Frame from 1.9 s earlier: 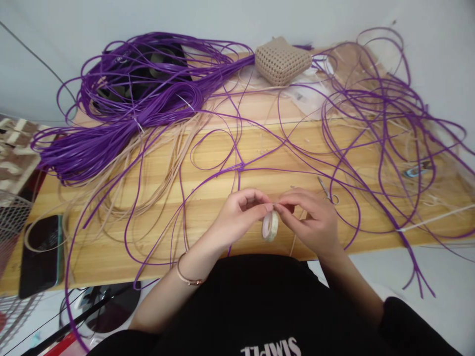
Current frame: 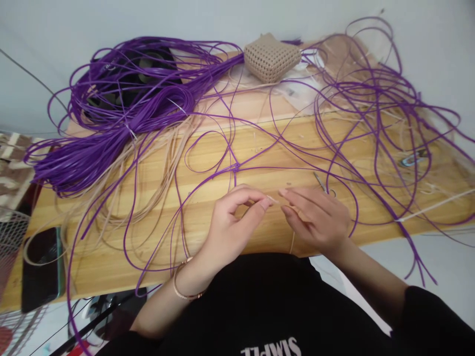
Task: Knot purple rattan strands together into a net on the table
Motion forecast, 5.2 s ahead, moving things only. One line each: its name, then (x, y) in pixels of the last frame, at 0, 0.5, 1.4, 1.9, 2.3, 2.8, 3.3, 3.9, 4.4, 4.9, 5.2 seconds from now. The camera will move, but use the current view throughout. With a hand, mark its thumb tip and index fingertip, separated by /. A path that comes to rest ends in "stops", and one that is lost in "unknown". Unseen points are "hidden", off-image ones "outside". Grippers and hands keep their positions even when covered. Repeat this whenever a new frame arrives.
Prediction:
white tape roll: (247, 210) (250, 210) (262, 217) (260, 213) (259, 213) (245, 213) (248, 210) (237, 217) (240, 221) (248, 224) (250, 224)
small metal scissors: (324, 187) (324, 187) (324, 187) (325, 189) (325, 189) (339, 213) (299, 200) (284, 213) (289, 240) stops
left hand: (270, 200)/(274, 206) (271, 201)/(276, 201) (275, 200)/(266, 202) (269, 192)/(261, 194) (271, 194)/(264, 196) (263, 190)/(257, 192) (263, 189)/(259, 190) (253, 197)/(248, 199) (260, 203)/(256, 202) (270, 210)/(263, 208) (272, 210)/(265, 208)
right hand: (284, 205)/(276, 198) (277, 196)/(278, 199) (276, 203)/(277, 202) (332, 200)/(329, 202) (332, 193)/(330, 194) (358, 216)/(355, 218) (299, 214)/(293, 215) (291, 227)/(282, 233) (287, 265)/(301, 255) (290, 259)/(309, 253) (289, 258)/(315, 255)

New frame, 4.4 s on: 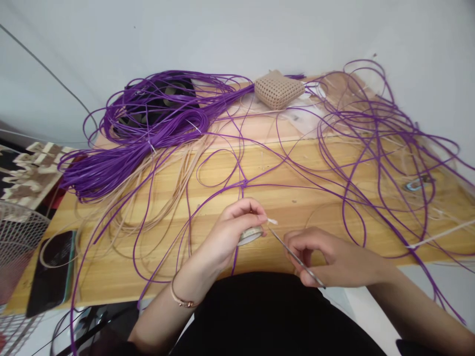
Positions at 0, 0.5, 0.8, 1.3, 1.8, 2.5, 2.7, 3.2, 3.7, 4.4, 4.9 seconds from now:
white tape roll: (249, 235) (257, 239) (258, 239) (259, 231) (268, 224) (272, 225) (275, 227) hidden hidden hidden (327, 225)
small metal scissors: (295, 257) (297, 258) (297, 256) (305, 209) (294, 207) stops
left hand: (269, 219)/(264, 219) (277, 226)/(271, 225) (280, 226)/(273, 225) (278, 214)/(270, 216) (284, 209)/(277, 209) (288, 203)/(285, 208) (294, 210)/(287, 214) (292, 213)/(284, 217) (292, 217)/(291, 217) (349, 232)/(346, 232) (256, 190)/(257, 189)
right hand: (294, 282)/(307, 274) (296, 277)/(315, 273) (296, 276)/(321, 275) (312, 213)/(317, 216) (300, 206)/(302, 208) (296, 211)/(293, 209) (296, 214)/(292, 213) (295, 216)/(288, 209) (300, 218)/(297, 217) (390, 194)/(394, 199) (315, 191)/(316, 191)

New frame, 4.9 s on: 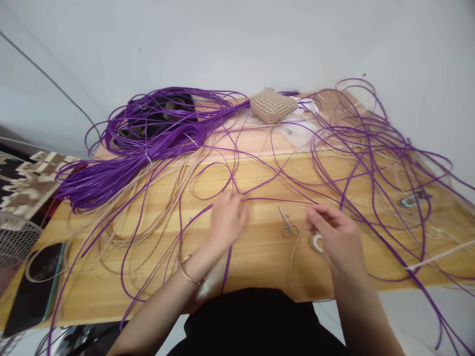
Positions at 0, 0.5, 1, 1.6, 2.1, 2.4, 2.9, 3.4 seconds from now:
left hand: (248, 204)/(249, 203) (232, 203)/(236, 195) (237, 205)/(238, 203) (243, 202)/(239, 201) stops
right hand: (305, 208)/(307, 208) (247, 199)/(245, 201) stops

